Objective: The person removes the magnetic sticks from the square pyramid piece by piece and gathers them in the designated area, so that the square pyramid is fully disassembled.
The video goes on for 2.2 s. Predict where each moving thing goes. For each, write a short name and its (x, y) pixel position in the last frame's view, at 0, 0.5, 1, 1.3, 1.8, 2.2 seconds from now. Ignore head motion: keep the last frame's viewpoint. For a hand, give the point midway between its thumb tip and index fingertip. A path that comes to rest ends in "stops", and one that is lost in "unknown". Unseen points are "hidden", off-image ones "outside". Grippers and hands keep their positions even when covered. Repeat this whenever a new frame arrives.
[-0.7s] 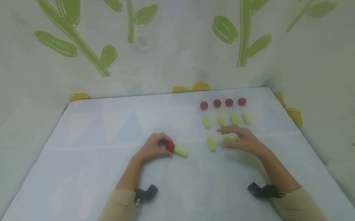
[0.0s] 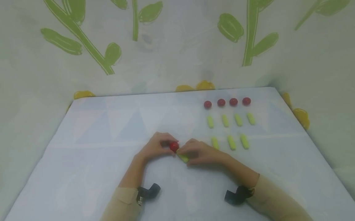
red magnetic ball: (174, 146) (174, 145) (173, 142) (174, 144) (176, 140) (186, 130)
yellow-green magnetic stick: (183, 157) (183, 158) (187, 160) (201, 155) (220, 149) (237, 143)
left hand: (176, 149) (175, 148) (174, 144) (174, 145) (177, 141) (186, 130)
right hand: (180, 159) (180, 161) (185, 164) (199, 160) (219, 152) (236, 145)

